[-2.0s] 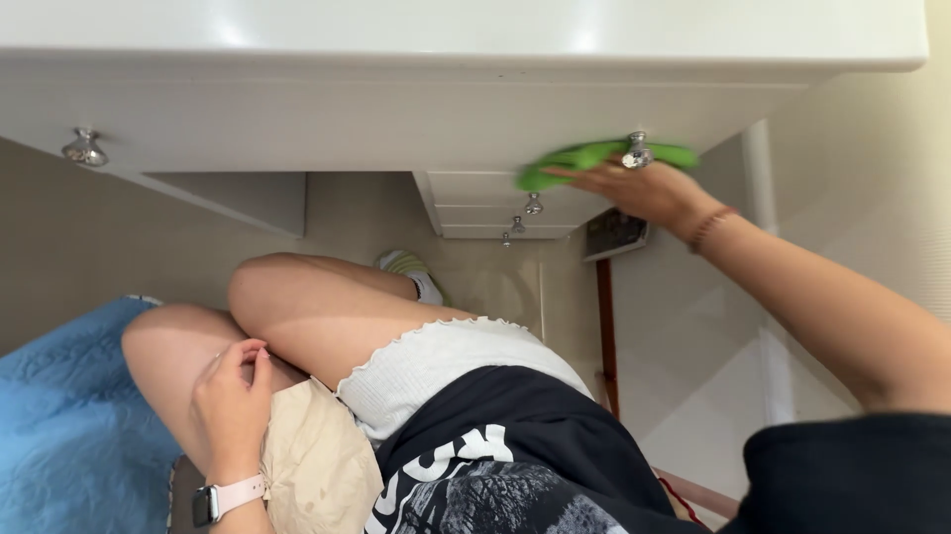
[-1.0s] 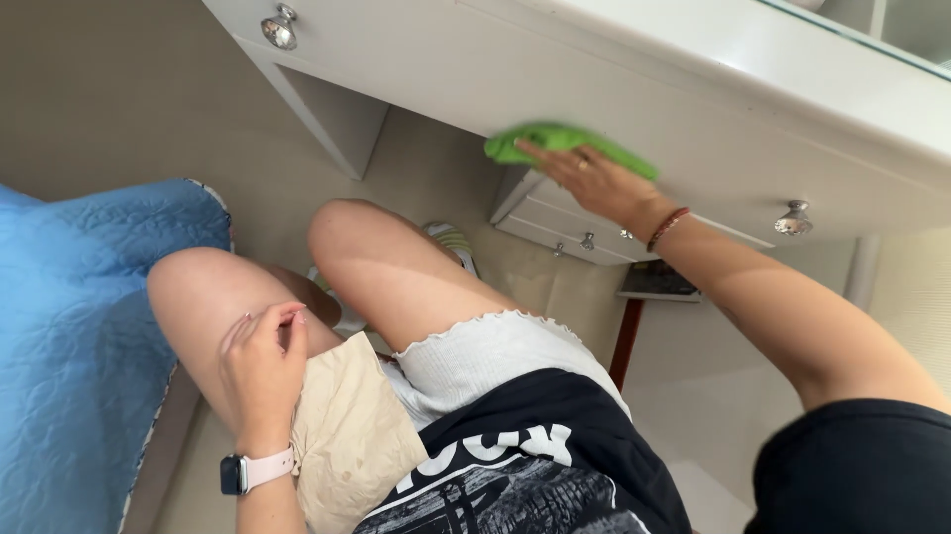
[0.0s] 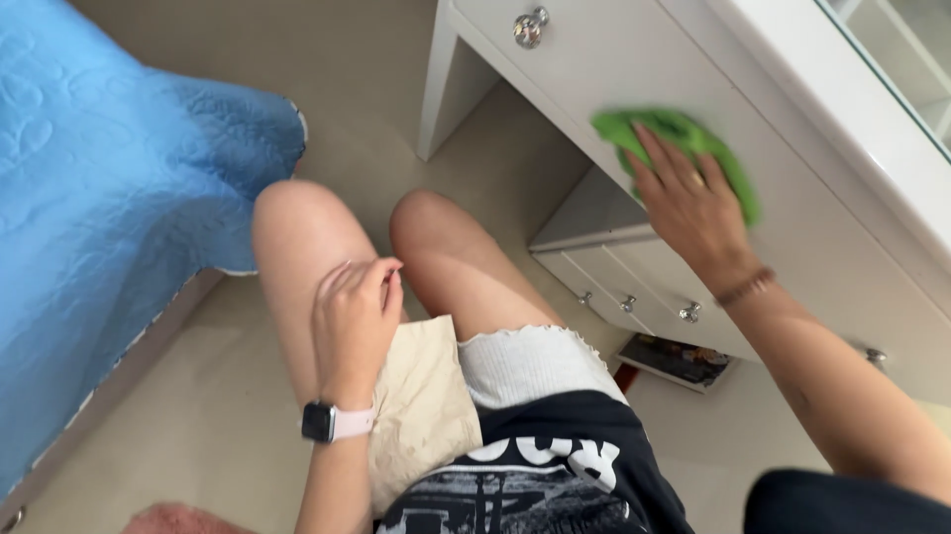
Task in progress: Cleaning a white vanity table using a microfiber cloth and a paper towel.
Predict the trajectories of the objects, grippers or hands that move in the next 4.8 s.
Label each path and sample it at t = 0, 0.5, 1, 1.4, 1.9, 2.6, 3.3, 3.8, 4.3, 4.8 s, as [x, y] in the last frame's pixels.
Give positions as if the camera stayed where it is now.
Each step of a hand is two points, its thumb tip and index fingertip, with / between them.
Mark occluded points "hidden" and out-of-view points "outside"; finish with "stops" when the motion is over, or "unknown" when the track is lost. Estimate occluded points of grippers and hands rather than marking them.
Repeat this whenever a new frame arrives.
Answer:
green microfiber cloth: [678, 151] [681, 124] [681, 116] [679, 110] [709, 178] [696, 250] [677, 307] [890, 225] [721, 112] [831, 223]
left hand: [395, 281]/[394, 275] [381, 284]/[380, 277] [380, 281]/[379, 275] [378, 282]/[376, 277] [392, 289]/[382, 269] [678, 267]/[686, 244] [719, 284]/[717, 285] [534, 238]/[547, 221] [610, 286]/[609, 256] [578, 271]/[585, 260]
right hand: [645, 188]/[629, 149] [642, 169]/[639, 121] [644, 165]/[645, 118] [647, 151]/[648, 107] [694, 210]/[695, 172] [793, 321]/[772, 274] [770, 314]/[708, 261] [789, 250]/[806, 208] [653, 152]/[663, 89] [747, 246]/[764, 196]

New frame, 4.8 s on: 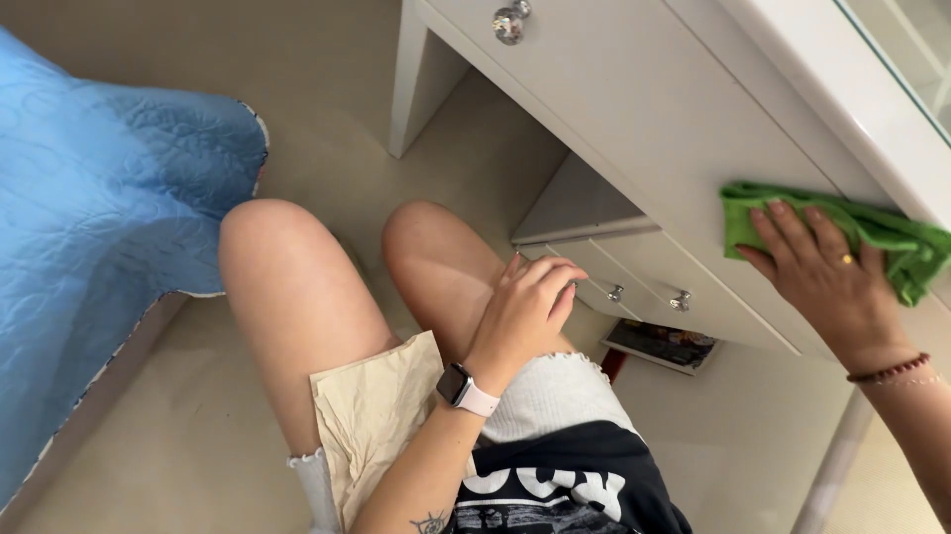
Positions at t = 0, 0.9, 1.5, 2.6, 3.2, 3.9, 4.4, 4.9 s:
green microfiber cloth: [832, 231] [709, 176] [439, 3] [673, 154] [903, 285] [925, 342] [912, 374] [752, 287]
left hand: [572, 291]/[579, 279] [521, 259]/[520, 251] [478, 250]/[477, 245] [505, 248]/[504, 239] [501, 251]/[498, 239] [489, 252]/[488, 240] [504, 254]/[503, 242] [506, 253]/[505, 241]
right hand: [745, 254]/[762, 204] [645, 210]/[640, 156] [440, 56]/[391, 3] [660, 185]/[635, 142] [878, 243]/[940, 285] outside outside [768, 294]/[805, 293]

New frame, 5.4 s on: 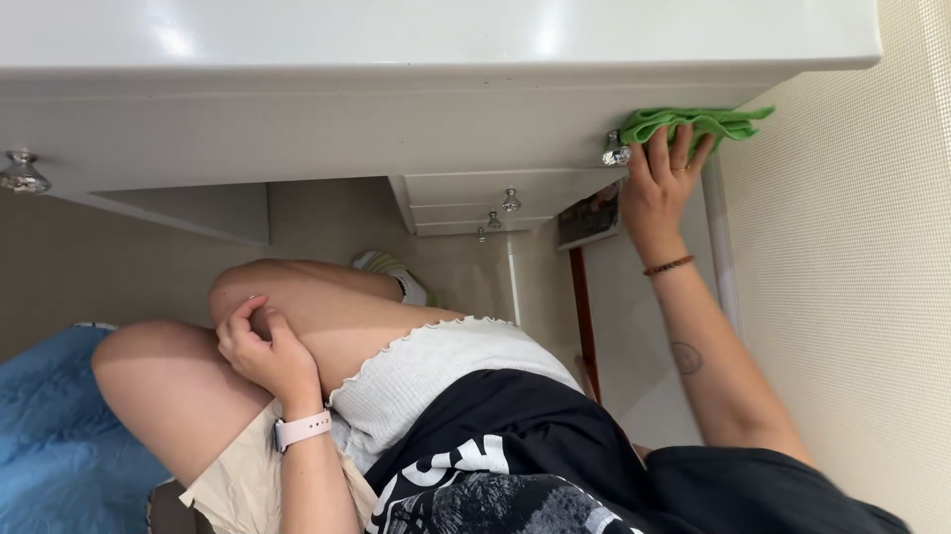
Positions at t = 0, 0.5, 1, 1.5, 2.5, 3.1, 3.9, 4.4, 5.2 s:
green microfiber cloth: [691, 125] [689, 126] [671, 143] [628, 166] [607, 124] [422, 167] [389, 119] [403, 120] [364, 91]
left hand: [270, 311]/[265, 300] [275, 307]/[269, 300] [271, 310]/[267, 301] [274, 309]/[269, 300] [276, 307]/[267, 297] [273, 299]/[267, 289] [258, 306]/[243, 298] [263, 306]/[245, 298] [272, 302]/[257, 296]
right hand: [647, 155]/[642, 129] [648, 149]/[632, 133] [626, 170]/[623, 151] [598, 195]/[593, 167] [585, 178]/[559, 142] [434, 195]/[379, 164] [405, 155]/[336, 136] [410, 151]/[350, 128] [381, 121]/[319, 101]

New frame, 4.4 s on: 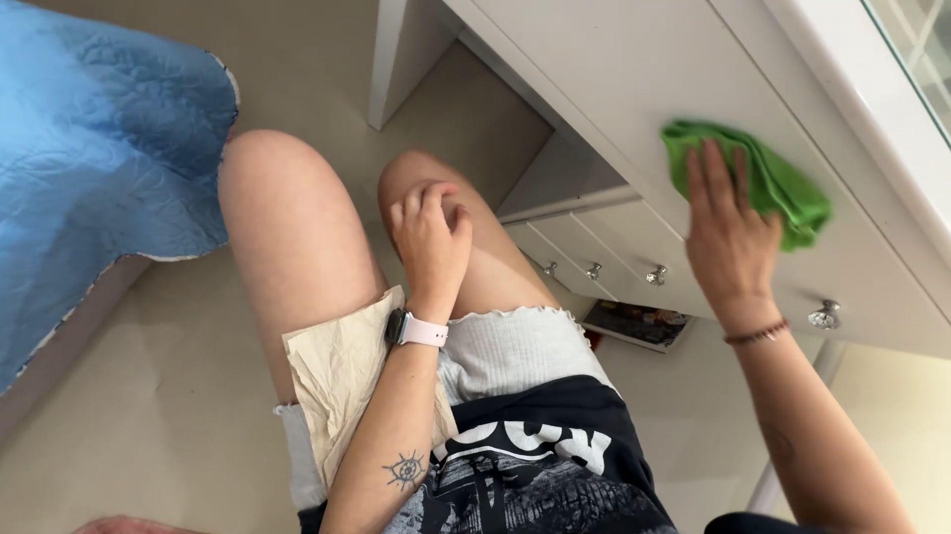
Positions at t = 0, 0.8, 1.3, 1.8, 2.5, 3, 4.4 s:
green microfiber cloth: [749, 178] [745, 133] [684, 96] [681, 88] [626, 36] [673, 31] outside
left hand: [460, 206]/[453, 187] [468, 209]/[463, 194] [465, 214]/[461, 201] [464, 211]/[460, 197] [458, 211]/[445, 190] [447, 203]/[419, 183] [454, 183]/[416, 173]
right hand: [712, 199]/[696, 145] [714, 159]/[702, 107] [655, 140]/[637, 79] [650, 134]/[640, 74] [584, 82]/[567, 17] [619, 73]/[611, 3] outside

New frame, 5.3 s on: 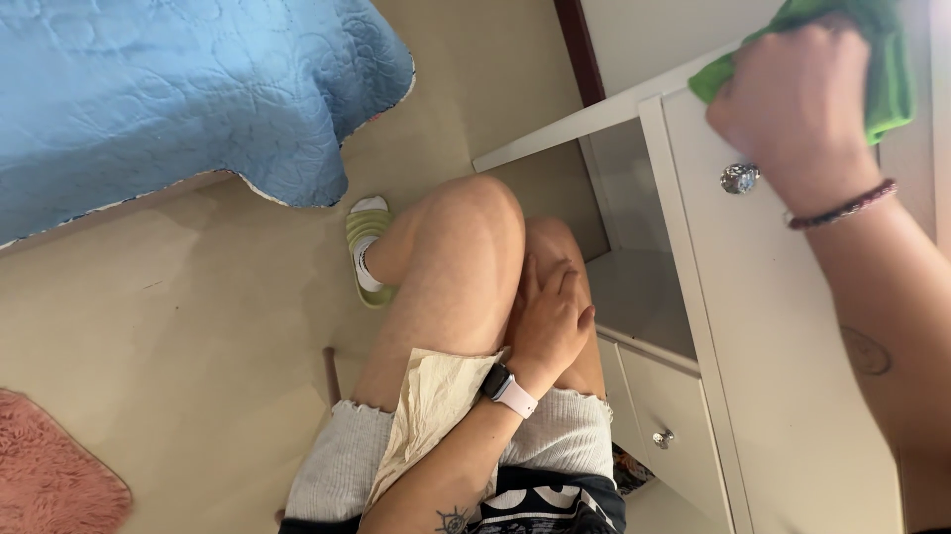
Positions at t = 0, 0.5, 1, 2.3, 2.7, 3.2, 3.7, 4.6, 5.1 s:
green microfiber cloth: [825, 56] [730, 73] outside [305, 204] outside outside stops
beige paper towel: [434, 409] [434, 409] [434, 409] [434, 409] [434, 409] [434, 409] [476, 391] [503, 402] outside
left hand: [593, 309]/[570, 275] [589, 311]/[566, 275] [593, 312]/[574, 279] [310, 152]/[287, 145] outside [337, 305]/[333, 278] [448, 335]/[448, 333] [462, 316]/[485, 297] [542, 376]/[554, 373]
right hand: [751, 86]/[761, 94] [675, 109]/[691, 119] [874, 141]/[858, 127] [632, 369]/[616, 349] [623, 323]/[606, 299] [514, 370]/[517, 339] [528, 384]/[513, 362] [547, 413]/[506, 364] [761, 530]/[757, 456]

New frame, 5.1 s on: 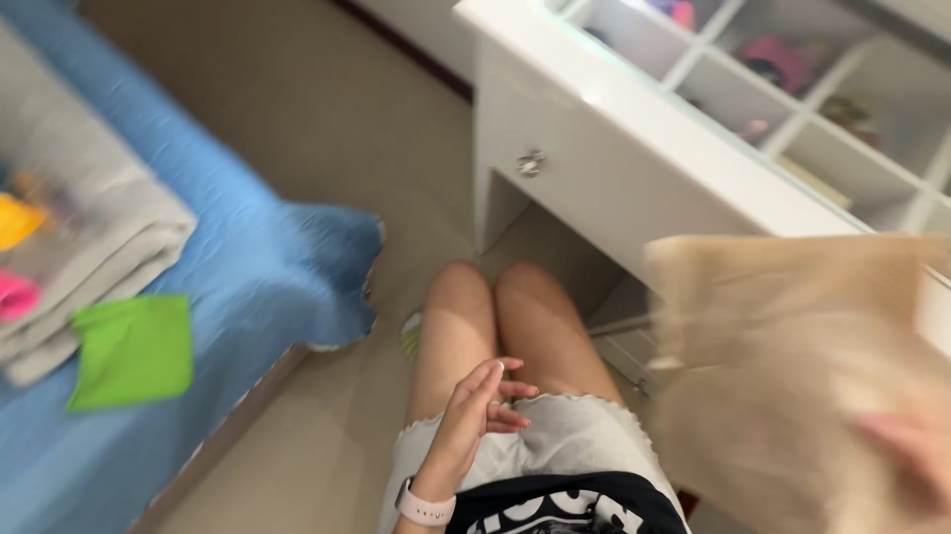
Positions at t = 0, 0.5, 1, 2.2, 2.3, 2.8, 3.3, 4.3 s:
beige paper towel: [795, 378] [920, 260] [795, 272] [526, 46] [507, 41] [505, 74] [529, 65] outside
left hand: [489, 370]/[514, 366] [551, 395]/[560, 391] [541, 416]/[541, 404] [543, 391]/[546, 394] [543, 388]/[546, 392] [529, 377]/[535, 378] [533, 386]/[540, 386] [469, 384]/[472, 388]
right hand: [733, 401]/[715, 342] outside [763, 279]/[785, 198] [482, 49]/[503, 8] [470, 41]/[488, 5] [477, 71]/[509, 32] [490, 47]/[552, 19] outside

